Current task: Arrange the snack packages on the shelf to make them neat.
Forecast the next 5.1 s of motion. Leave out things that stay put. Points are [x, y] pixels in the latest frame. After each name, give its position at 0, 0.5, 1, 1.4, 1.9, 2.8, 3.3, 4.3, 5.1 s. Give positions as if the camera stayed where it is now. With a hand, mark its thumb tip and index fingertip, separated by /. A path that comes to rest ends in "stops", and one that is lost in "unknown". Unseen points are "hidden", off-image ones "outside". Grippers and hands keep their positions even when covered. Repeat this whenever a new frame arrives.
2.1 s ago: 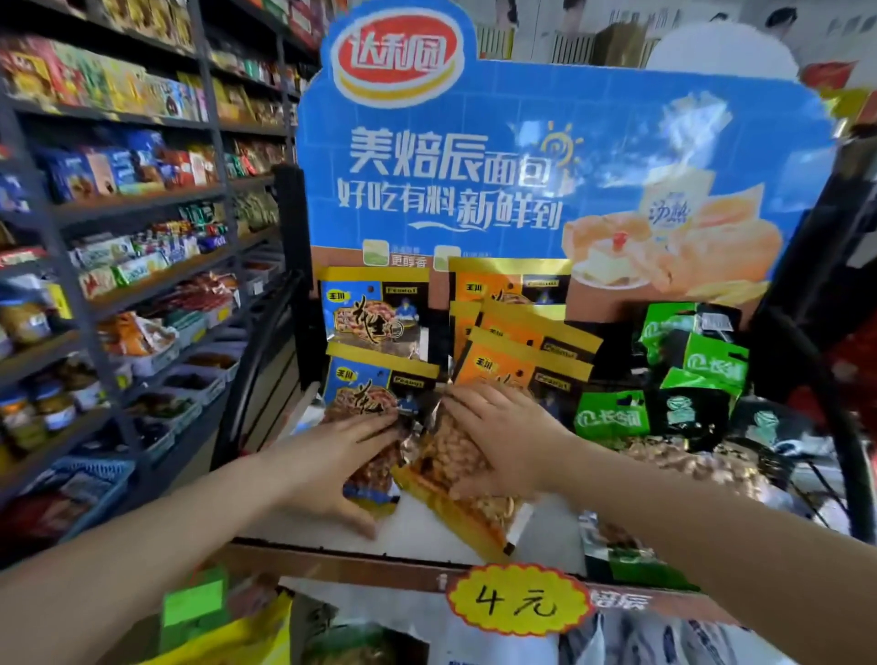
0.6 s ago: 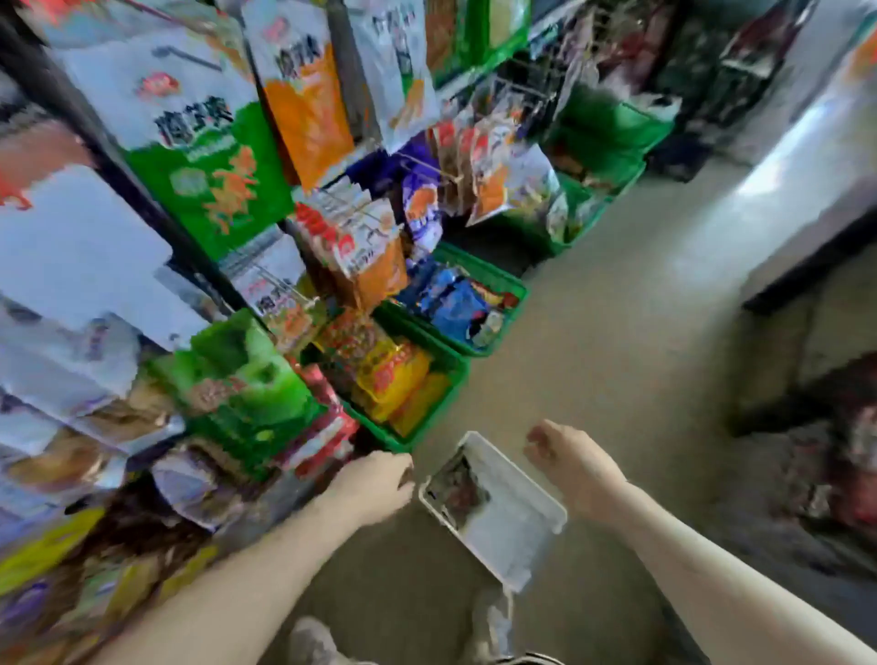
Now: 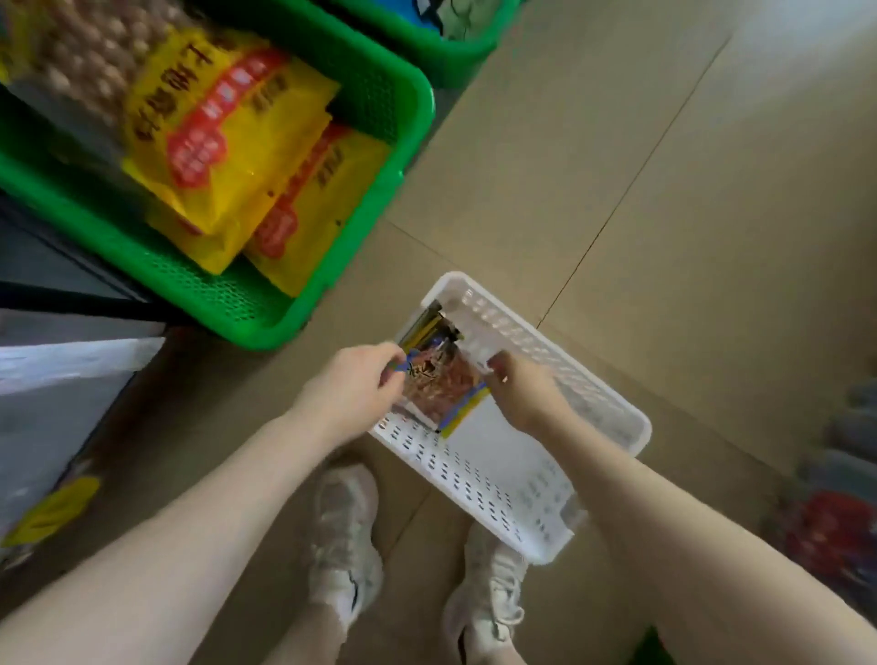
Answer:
blue peanut packets: [444, 387] [433, 393] [492, 415] [486, 418] [556, 356] hidden hidden hidden hidden
blue peanut packet: [422, 326] [431, 325] [460, 342] [443, 400] [397, 517] hidden hidden hidden hidden
left hand: [401, 367]/[406, 358] [419, 329]/[428, 319] [444, 331]/[448, 323] [399, 399]/[414, 396] outside/[224, 664] unknown
right hand: [492, 366]/[492, 367] [443, 357]/[444, 342] [526, 395]/[522, 403] [501, 407]/[494, 409] [650, 281]/[630, 273] unknown

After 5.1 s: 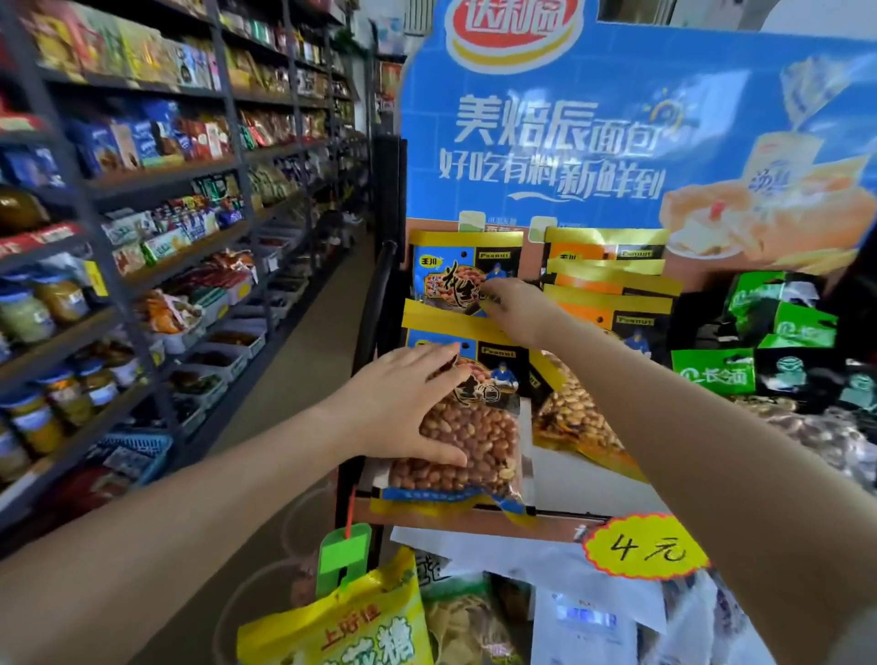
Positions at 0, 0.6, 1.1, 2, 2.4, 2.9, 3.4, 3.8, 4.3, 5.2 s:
blue peanut packets: [463, 418] [471, 408] [471, 416] [476, 412] [475, 411] [464, 423] [462, 448] [460, 453] [463, 436] [457, 423]
blue peanut packet: [411, 373] [414, 346] [414, 346] hidden hidden hidden [488, 348] [488, 350] [490, 344] [483, 333]
blue peanut packet: [528, 359] [490, 279] [469, 290] [466, 286] [470, 287] [467, 282] [483, 277] [470, 281] [470, 274] [470, 274]
left hand: [466, 455]/[472, 357] [480, 447]/[492, 361] [463, 468]/[477, 393] [463, 471]/[478, 360] [467, 469]/[475, 361] [476, 359]/[470, 297] [439, 404]/[447, 409] [436, 414]/[449, 413] [453, 366]/[453, 358] [449, 337]/[430, 353]
right hand: [490, 302]/[485, 286] [482, 237]/[486, 252] [487, 265]/[496, 255] [510, 255]/[515, 209] [485, 244]/[486, 219] [519, 274]/[493, 265] [476, 335]/[469, 318] [513, 298]/[517, 256] [497, 321]/[499, 318] [522, 333]/[497, 326]

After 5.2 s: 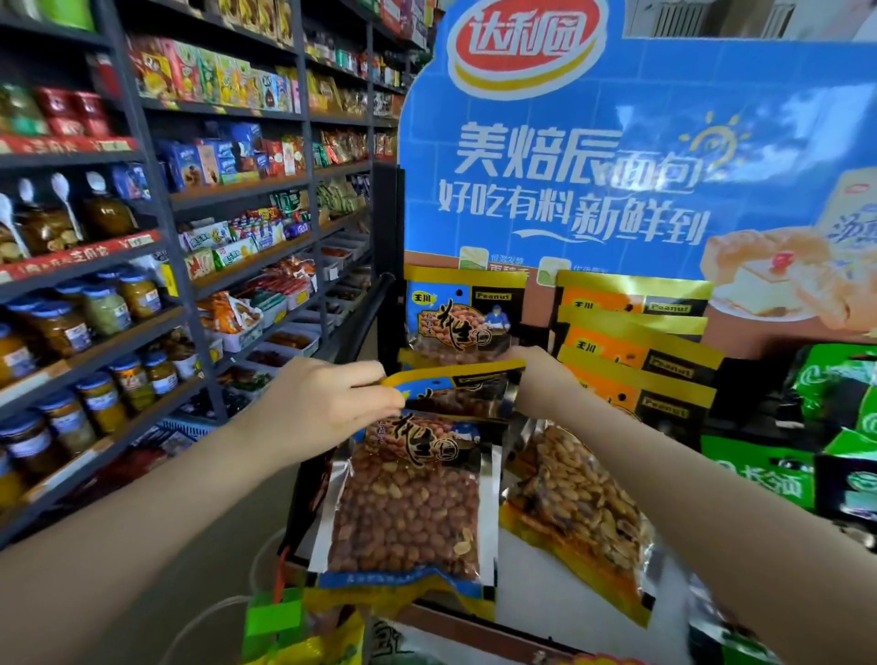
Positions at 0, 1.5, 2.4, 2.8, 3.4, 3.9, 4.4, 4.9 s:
blue peanut packets: [411, 491] [432, 437] [444, 440] [435, 438] [433, 442] [457, 464] stops
blue peanut packet: [459, 388] [440, 312] [446, 322] [444, 318] [461, 335] stops
blue peanut packet: [463, 315] hidden [429, 288] [469, 306] stops
orange peanut packet: [592, 487] [592, 487] [592, 487] [592, 487] [592, 487] [619, 465] [608, 454] [602, 437]
orange peanut packet: [641, 350] [641, 350] [641, 350] [641, 350] [632, 350] [606, 322] [577, 322] [575, 313]
left hand: [406, 393]/[394, 405] [435, 505]/[455, 402] [430, 514]/[435, 410] [432, 509]/[434, 399] [519, 534]/[516, 408] [602, 529]/[572, 398] [611, 512]/[533, 386] [615, 491]/[532, 382]
right hand: [522, 386]/[497, 373] [479, 316]/[481, 308] [446, 282]/[444, 280] [480, 343]/[482, 324] [602, 384]/[611, 346] [643, 327]/[650, 317] [618, 309]/[617, 305] [620, 307]/[600, 303]

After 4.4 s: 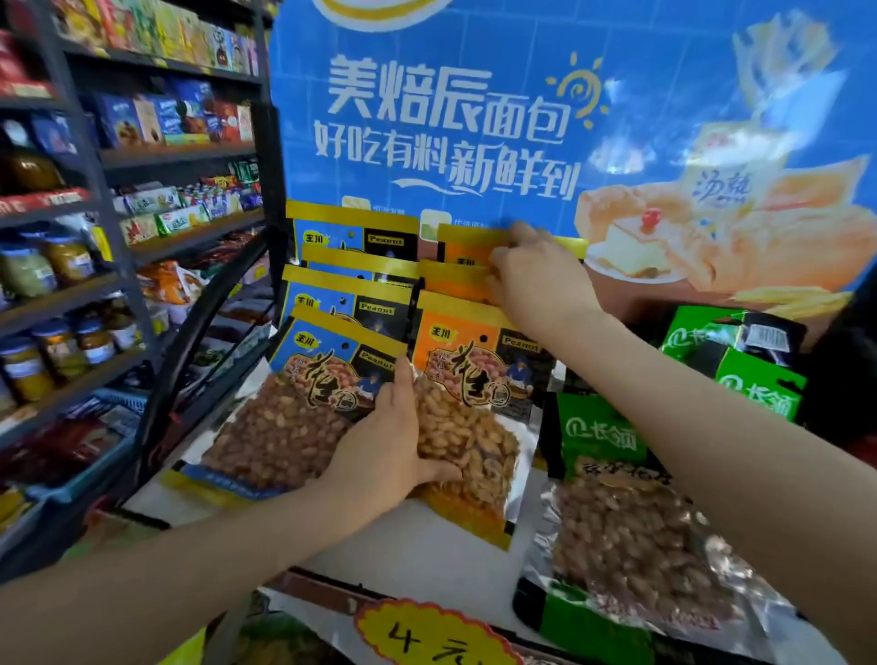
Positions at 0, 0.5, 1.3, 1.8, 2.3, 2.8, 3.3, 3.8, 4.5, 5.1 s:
blue peanut packets: [290, 418] [290, 418] [302, 424] [299, 394] [316, 381] stops
orange peanut packet: [473, 411] [479, 397] [478, 391] [477, 386] [461, 386] stops
orange peanut packet: [459, 280] [461, 271] [494, 276] stops
green and black peanut packet: [637, 528] [637, 528] [637, 528] [637, 528] [637, 528] [671, 537] [727, 561] [705, 556] stops
green and black peanut packet: hidden hidden hidden hidden hidden hidden [780, 448] [780, 448] [780, 448] [757, 451]
green and black peanut packet: [751, 384] [751, 384] [751, 384] [751, 384] [751, 384] [751, 384] [731, 378] [723, 372] [720, 360] [742, 368]
left hand: [471, 469]/[407, 343] [482, 449]/[411, 340] [319, 531]/[337, 387] [347, 484]/[350, 353] [453, 461]/[478, 358] [674, 443]/[639, 333] [671, 397]/[694, 418] [680, 322]/[644, 312] [673, 286]/[647, 311] [689, 352]/[662, 358]
right hand: [497, 267]/[501, 264] [501, 265]/[487, 262] [426, 441]/[422, 334] [423, 435]/[418, 334] [594, 347]/[611, 341] [754, 487]/[823, 498] [715, 368]/[719, 335] [733, 346]/[693, 319] [708, 350]/[696, 299] [754, 425]/[722, 383]

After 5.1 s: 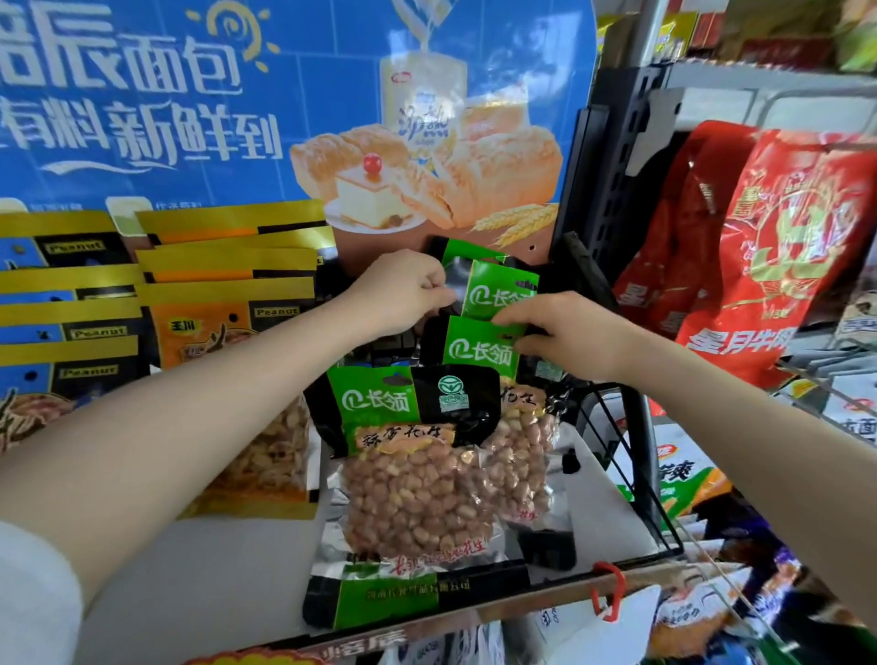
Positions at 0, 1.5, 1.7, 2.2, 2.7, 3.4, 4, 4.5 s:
green and black peanut packet: [411, 491] [533, 472] stops
green and black peanut packet: [507, 363] [505, 348] [505, 348] [505, 348] [505, 348] [505, 348] [491, 345] [487, 344]
green and black peanut packet: [491, 292] [482, 298] [482, 298] [482, 298] [482, 298] [482, 298] [467, 294] [450, 297]
green and black peanut packet: [473, 252] [473, 252] [476, 252] [468, 252] [462, 254] [433, 257] [438, 252] [438, 252]
left hand: [453, 289]/[431, 301] [495, 475]/[457, 499] [471, 339]/[449, 352] [427, 325]/[434, 341] [417, 390]/[424, 377] [414, 357]/[414, 357] [429, 396]/[424, 375] [422, 396]/[415, 393]
right hand: [512, 339]/[486, 310] [481, 340]/[489, 333] [479, 269]/[483, 239] [503, 270]/[487, 248] [481, 268]/[468, 227] [448, 211]/[448, 191] [463, 272]/[464, 261] [455, 277]/[452, 256]

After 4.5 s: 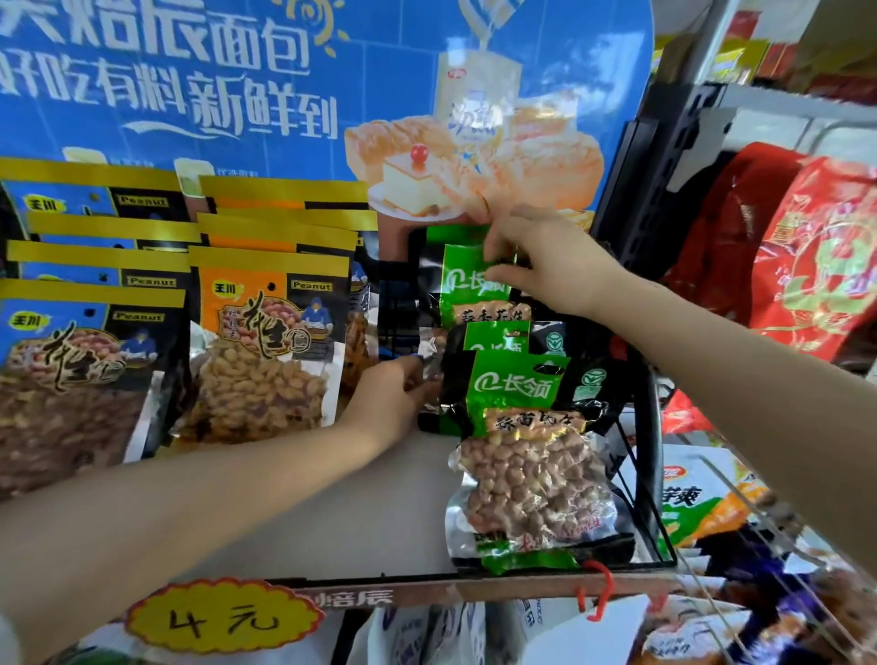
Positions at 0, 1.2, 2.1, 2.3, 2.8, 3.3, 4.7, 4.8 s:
green and black peanut packet: [507, 339] [499, 324] [527, 336] [525, 338] [527, 339] [524, 336] [502, 332] [504, 332]
green and black peanut packet: [477, 288] [514, 275] [515, 277] [514, 261] [513, 182] [504, 224] [499, 280] [499, 280]
green and black peanut packet: [459, 236] [459, 236] hidden hidden hidden hidden [490, 237] [457, 252]
left hand: [437, 382]/[431, 379] [434, 420]/[461, 408] [490, 398]/[514, 303] [479, 398]/[513, 318] [472, 385]/[514, 329] [451, 405]/[492, 338] [438, 335]/[418, 359] [442, 339]/[430, 360]
right hand: [484, 270]/[484, 250] [521, 393]/[553, 393] [518, 264]/[521, 273] [512, 240]/[512, 247] [542, 91]/[542, 60] [520, 160]/[513, 167] [528, 287]/[522, 277] [523, 274]/[521, 261]

